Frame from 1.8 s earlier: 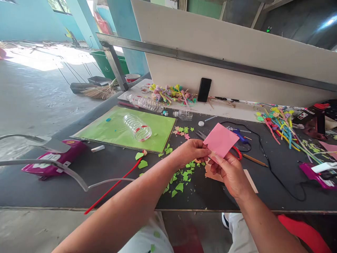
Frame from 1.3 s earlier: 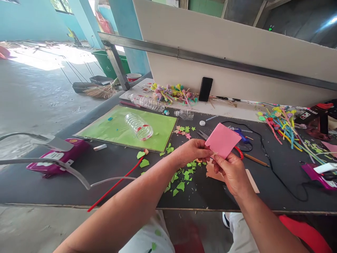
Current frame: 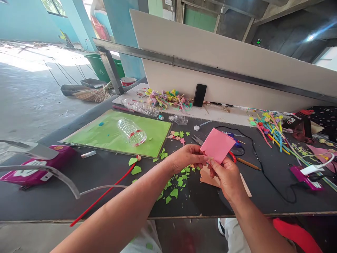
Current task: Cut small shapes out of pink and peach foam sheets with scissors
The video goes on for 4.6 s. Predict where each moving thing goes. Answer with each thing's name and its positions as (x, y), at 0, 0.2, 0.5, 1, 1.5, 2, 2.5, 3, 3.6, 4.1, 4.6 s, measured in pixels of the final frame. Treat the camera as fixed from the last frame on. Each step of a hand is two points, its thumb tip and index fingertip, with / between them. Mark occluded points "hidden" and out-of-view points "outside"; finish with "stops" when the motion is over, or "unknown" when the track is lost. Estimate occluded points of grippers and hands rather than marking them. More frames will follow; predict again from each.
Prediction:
folded pink foam sheet: (217, 145) (216, 146) (214, 146) (216, 146) (216, 146) (216, 146) (216, 146) (215, 146) (216, 146) (219, 145) (210, 135)
red and yellow scissors: (198, 141) (198, 141) (198, 141) (198, 141) (198, 141) (198, 141) (198, 141) (198, 141) (198, 141) (198, 141) (213, 157)
left hand: (211, 159)/(209, 161) (210, 158)/(208, 160) (209, 157)/(208, 160) (208, 155)/(206, 161) (208, 157)/(208, 162) (210, 161)/(208, 161) (210, 161)/(207, 161) (210, 159)/(208, 162) (210, 159)/(209, 162) (212, 159)/(210, 159) (202, 144)/(200, 146)
right hand: (210, 159)/(208, 157) (212, 158)/(208, 158) (217, 156)/(210, 157) (209, 160)/(207, 160) (210, 159)/(208, 160) (210, 159)/(208, 159) (210, 159)/(207, 157) (211, 159)/(207, 157) (210, 159)/(208, 158) (212, 157)/(210, 156) (220, 152)/(217, 151)

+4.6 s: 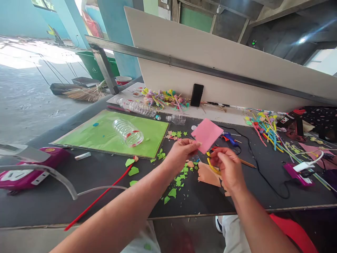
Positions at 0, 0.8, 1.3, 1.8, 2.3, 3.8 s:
folded pink foam sheet: (207, 134) (195, 124) (189, 117) (199, 122) (162, 99) (205, 127)
red and yellow scissors: (210, 156) (213, 150) (214, 160) (214, 179) (216, 176) (211, 179)
left hand: (200, 144)/(198, 146) (188, 135)/(187, 137) (181, 129)/(181, 133) (188, 135)/(187, 138) (158, 117)/(160, 119) (193, 139)/(191, 143)
right hand: (218, 152)/(215, 151) (219, 159)/(218, 143) unknown

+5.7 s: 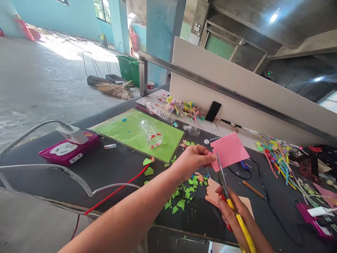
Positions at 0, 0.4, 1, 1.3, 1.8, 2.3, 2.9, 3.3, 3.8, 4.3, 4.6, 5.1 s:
folded pink foam sheet: (230, 150) (231, 154) (230, 153) (230, 153) (229, 151) (230, 150) (230, 151) (228, 149) (239, 164) (246, 175) stops
red and yellow scissors: hidden (228, 199) (228, 199) (228, 199) (229, 197) (230, 196) (231, 196) (233, 197) (254, 191) (257, 196) stops
left hand: (219, 158)/(212, 160) (222, 161)/(214, 164) (221, 161)/(213, 163) (220, 161)/(213, 164) (221, 159)/(215, 162) (221, 161)/(215, 166) (221, 162)/(216, 165) (220, 160)/(216, 163) (232, 176)/(225, 176) (233, 185)/(225, 183) (234, 185)/(227, 185) (231, 176)/(230, 186)

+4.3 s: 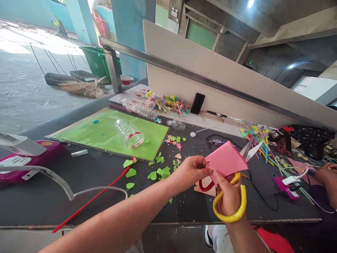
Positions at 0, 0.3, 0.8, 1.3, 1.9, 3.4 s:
folded pink foam sheet: (226, 160) (226, 162) (225, 160) (222, 160) (212, 151) (200, 136)
red and yellow scissors: (236, 177) (236, 177) (237, 177) (234, 177) (235, 175) (219, 190)
left hand: (214, 171)/(208, 171) (215, 171)/(210, 173) (211, 163)/(212, 173) (215, 172)/(214, 173) (209, 164)/(209, 163) (196, 150)/(196, 151)
right hand: (216, 171)/(227, 162) (217, 171)/(225, 161) (217, 172)/(227, 161) (214, 172)/(227, 160) (223, 171)/(226, 163) (211, 195)/(209, 185)

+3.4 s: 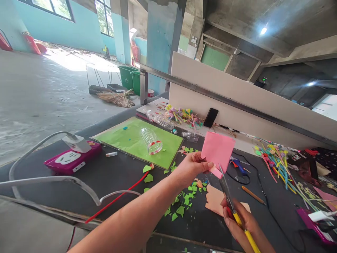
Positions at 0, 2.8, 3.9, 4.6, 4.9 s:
left hand: (214, 165)/(213, 165) (221, 171)/(220, 175) (220, 172)/(220, 174) (222, 171)/(221, 173) (219, 167)/(219, 167)

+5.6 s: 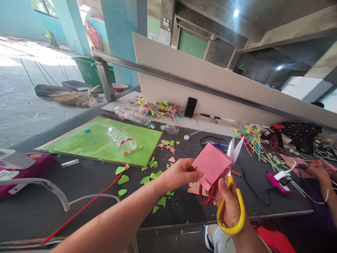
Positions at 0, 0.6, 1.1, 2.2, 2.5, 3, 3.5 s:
folded pink foam sheet: (212, 164) (218, 166) (222, 163) (197, 144) (197, 141) (204, 148) (204, 154)
red and yellow scissors: (229, 181) (230, 182) (230, 180) (212, 192) (208, 195) (210, 193) (210, 193)
left hand: (204, 175)/(203, 175) (208, 174)/(208, 179) (211, 176)/(208, 174) (187, 150)/(183, 154) (185, 148)/(181, 152) (190, 153)/(186, 156) (192, 154)/(187, 158)
right hand: (219, 179)/(217, 170) (211, 178)/(221, 163) (212, 172)/(220, 165) (210, 197)/(201, 198) (206, 196)/(198, 201) (207, 193)/(200, 198) (205, 191)/(201, 194)

